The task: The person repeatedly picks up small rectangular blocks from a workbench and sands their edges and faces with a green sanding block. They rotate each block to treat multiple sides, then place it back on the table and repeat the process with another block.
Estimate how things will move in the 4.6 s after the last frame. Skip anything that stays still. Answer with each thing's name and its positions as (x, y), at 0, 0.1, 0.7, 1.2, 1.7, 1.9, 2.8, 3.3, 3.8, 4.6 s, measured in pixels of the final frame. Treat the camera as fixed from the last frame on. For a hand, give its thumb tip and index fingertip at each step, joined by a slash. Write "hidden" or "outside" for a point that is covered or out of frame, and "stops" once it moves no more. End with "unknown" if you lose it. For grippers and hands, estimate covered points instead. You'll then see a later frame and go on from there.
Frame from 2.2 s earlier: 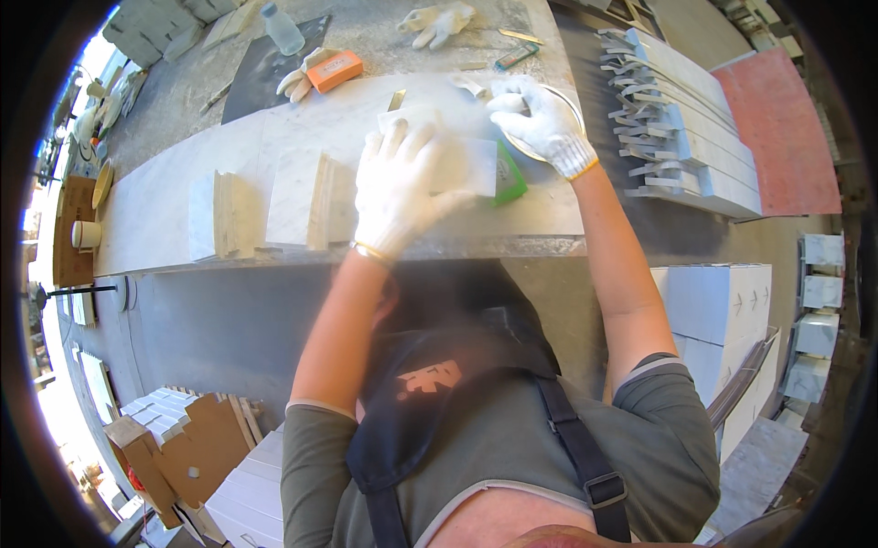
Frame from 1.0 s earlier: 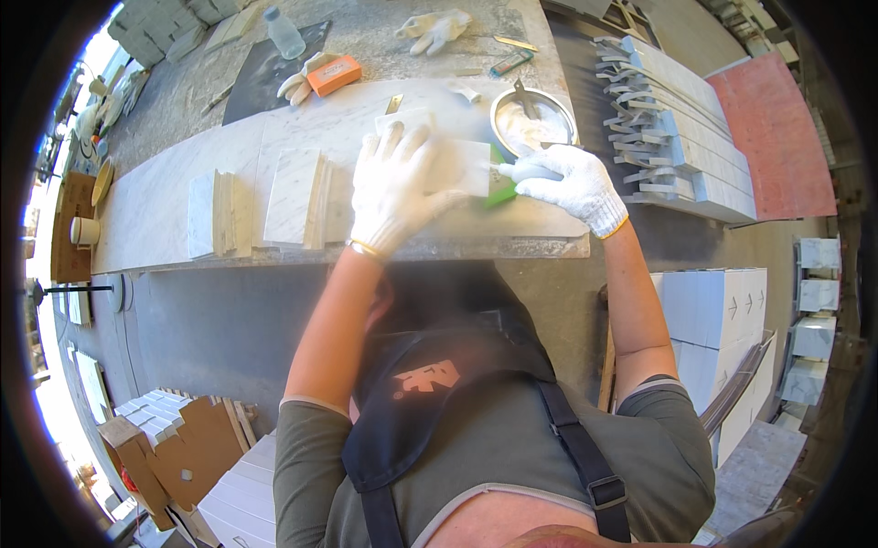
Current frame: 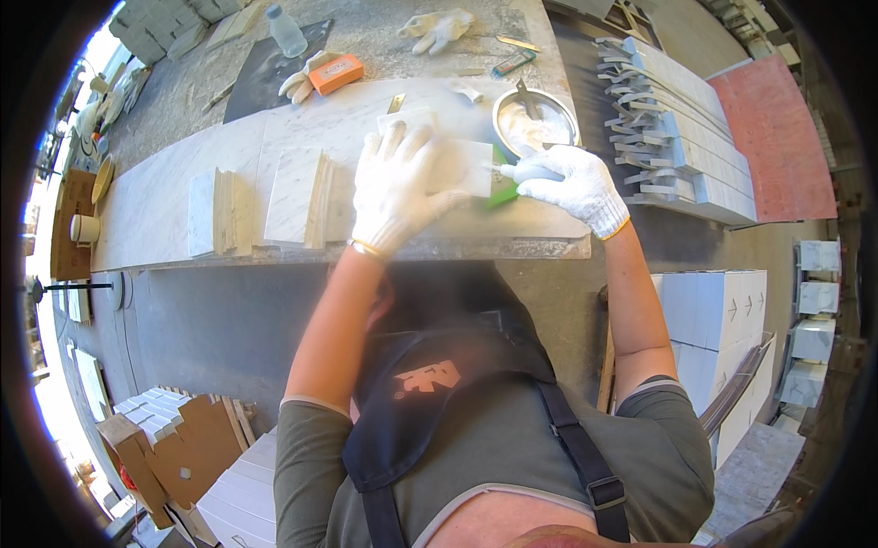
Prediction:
white marble tile: (443, 167) (443, 167) (444, 167) (440, 168) (439, 167) (440, 168) (503, 120) (480, 120) (424, 187) (428, 185)
small white glue bottle: (528, 171) (528, 171) (532, 121) (458, 99) stops
thin metal scraper blade: (551, 145) (551, 145) (551, 145) (551, 145) (551, 145) (563, 145) (569, 121) (582, 152) (507, 177) (461, 180)
left hand: (459, 195)/(436, 138) (459, 194)/(436, 138) (459, 197)/(438, 138) (457, 197)/(437, 136) (437, 209)/(430, 138) (431, 213)/(426, 145) (487, 146)/(488, 108) (465, 150)/(470, 111) (409, 221)/(417, 165) (423, 218)/(422, 161)
right hand: (525, 191)/(520, 172) (526, 190)/(519, 172) (525, 133)/(526, 114) (460, 114)/(457, 94) (541, 121)/(545, 109) (548, 150)/(552, 143) (546, 130)/(540, 125) (566, 167)/(566, 152) (509, 189)/(501, 161) (488, 193)/(476, 172)

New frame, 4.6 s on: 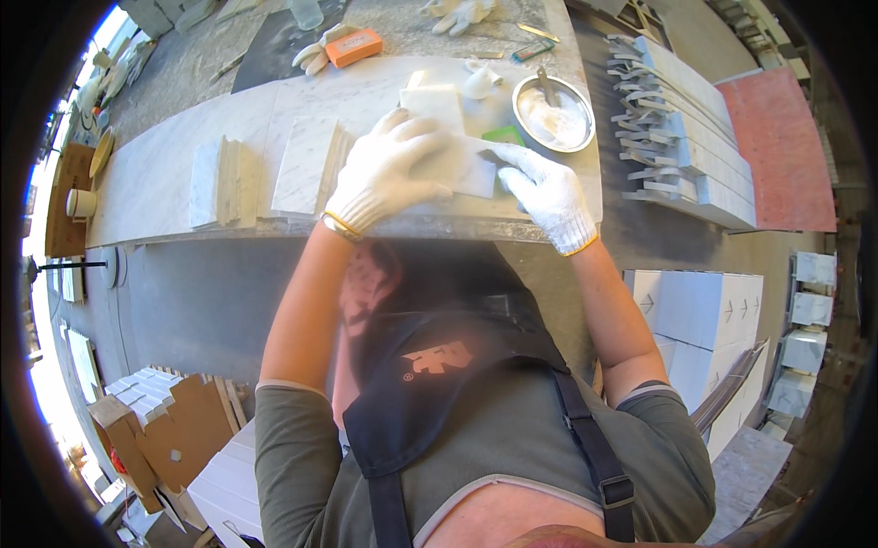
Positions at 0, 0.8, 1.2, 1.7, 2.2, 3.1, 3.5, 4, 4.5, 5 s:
white marble tile: (446, 162) (447, 162) (447, 162) (447, 162) (446, 163) (438, 160) (430, 158) (428, 156) (441, 160) (443, 161)
thin metal scraper blade: (490, 155) (496, 147) (490, 159) (493, 148) (491, 156) (625, 178) (610, 191) (632, 215) (620, 193) (495, 158)
left hand: (439, 195)/(441, 137) (439, 195)/(441, 138) (438, 196)/(441, 139) (435, 195)/(440, 139) (435, 195)/(439, 137) (432, 197)/(430, 138) (418, 195)/(421, 135) (423, 197)/(417, 132) (430, 198)/(431, 136) (438, 196)/(439, 135)
right hand: (507, 174)/(495, 152) (505, 164)/(494, 140) (503, 169)/(488, 147) (497, 167)/(480, 144) (497, 166)/(477, 146) (606, 195)/(606, 176) (598, 207)/(596, 191) (615, 225)/(620, 212) (607, 206)/(612, 189) (502, 167)/(490, 146)

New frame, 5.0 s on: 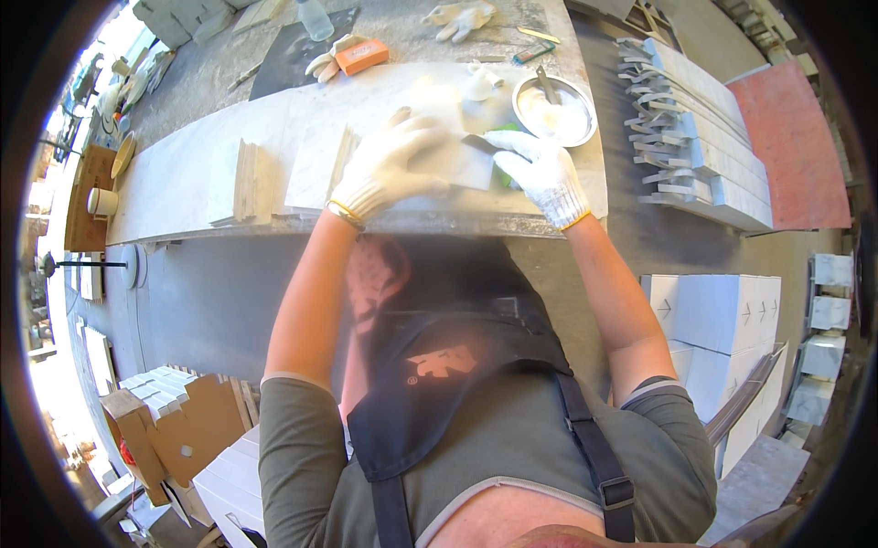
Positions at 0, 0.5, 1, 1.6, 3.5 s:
thin metal scraper blade: (480, 144) (477, 157) (477, 153) (482, 145) (579, 123)
right hand: (502, 162)/(490, 143) (505, 169)/(491, 151) (503, 162)/(489, 144) (504, 162)/(491, 141) (591, 133)/(587, 121)

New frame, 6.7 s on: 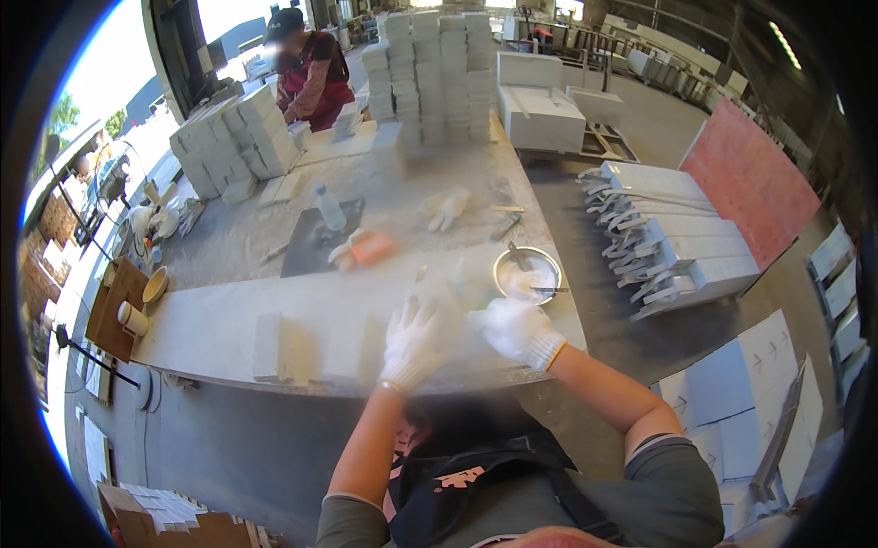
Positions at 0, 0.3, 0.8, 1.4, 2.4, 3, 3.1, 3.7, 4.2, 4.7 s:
white marble tile: (450, 329) (449, 336) (447, 331) (452, 334) (453, 332) (453, 331) (454, 331) (441, 331) (433, 338) (439, 350)
small crumpled white scrap: (477, 318) (477, 324) (480, 326) (479, 319) (482, 312) (482, 307) (485, 286) (488, 293) stops
left hand: (455, 355)/(442, 309) (459, 353)/(446, 308) (469, 355)/(451, 309) (466, 355)/(450, 308) (463, 358)/(446, 306) (461, 356)/(445, 306) (459, 356)/(443, 306) (410, 355)/(384, 336) (409, 349)/(405, 326) (432, 363)/(429, 345)
right hand: (487, 332)/(479, 331) (487, 337)/(483, 334) (493, 338)/(483, 334) (493, 334)/(483, 329) (492, 320)/(483, 321) (493, 311)/(484, 308) (493, 295)/(484, 289) (481, 320)/(483, 317) (483, 336)/(480, 335) (473, 370)/(475, 333)

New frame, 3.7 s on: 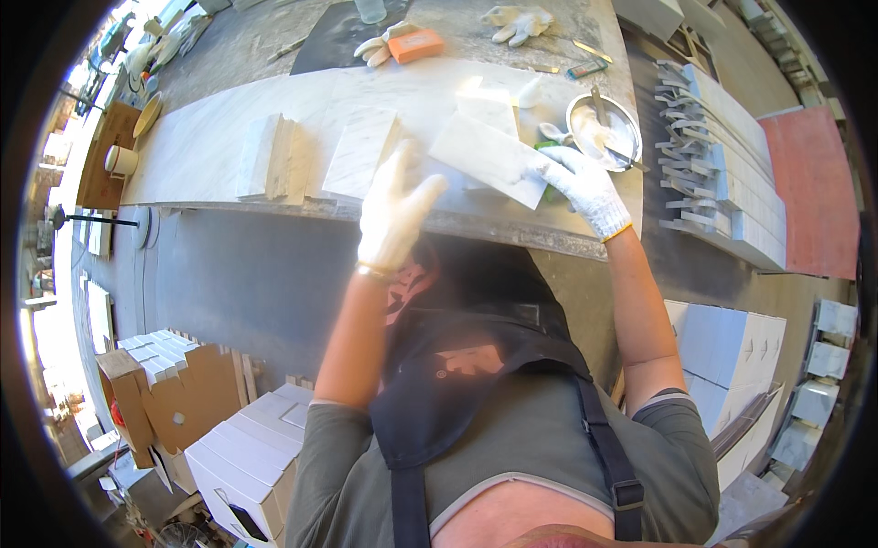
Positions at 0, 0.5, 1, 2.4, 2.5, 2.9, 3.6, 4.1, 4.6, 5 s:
white marble tile: (490, 160) (481, 169) (486, 187) (357, 143) stops
white marble tile: (487, 114) (487, 114) (487, 114) (490, 142) (491, 142) (512, 189) (529, 245) (528, 235) (530, 221) (525, 221)
left hand: (440, 181)/(410, 151) (444, 175)/(443, 143) (470, 200)/(470, 174) (462, 177)/(456, 159) (469, 184)/(460, 160) (475, 227)/(471, 206) (506, 273)/(510, 244) (501, 254)/(506, 237) (473, 203)/(514, 222) (488, 238)/(502, 224)
right hand: (540, 162)/(540, 158) (543, 184)/(535, 180) (518, 224)/(531, 175) (534, 193)/(533, 174) (527, 189)/(525, 172) (537, 212)/(522, 223) (576, 178)/(560, 184) (555, 221)/(541, 205) (561, 201)/(542, 188) (555, 202)/(538, 188)

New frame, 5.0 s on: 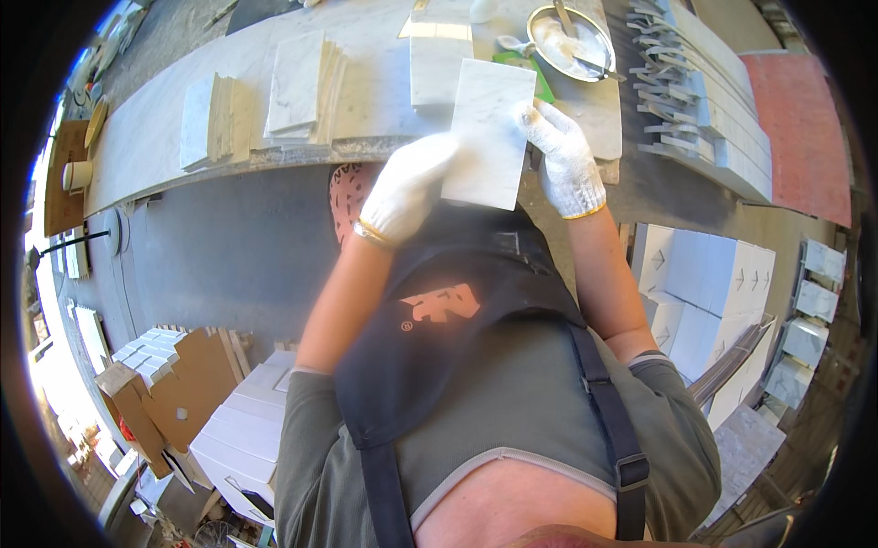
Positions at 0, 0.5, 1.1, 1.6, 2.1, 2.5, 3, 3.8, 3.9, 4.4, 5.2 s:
white marble tile: (488, 134) (449, 105) (450, 105) (492, 164) (498, 177) (508, 194) (510, 168) (545, 72) stops
thin metal scraper blade: (598, 68) (598, 68) (598, 68) (598, 68) (598, 68) (598, 68) (598, 68) (591, 55) (588, 53) (591, 52) (595, 43)
left hand: (448, 157)/(463, 142) (420, 128)/(435, 118) (440, 141)/(453, 129) (459, 182)/(465, 179) (488, 190)/(485, 151) (499, 180)/(496, 169) (509, 155)/(499, 151) (549, 64)/(528, 67) stops
right hand: (520, 110)/(500, 100) (492, 190)/(484, 151) (491, 157)/(483, 131) (528, 167)/(523, 160) (523, 182)/(511, 167) (543, 159)/(522, 159) (603, 114)/(601, 97) (610, 64)/(607, 58) (608, 62)/(602, 56) (615, 59)/(607, 54) (623, 55)/(614, 46)

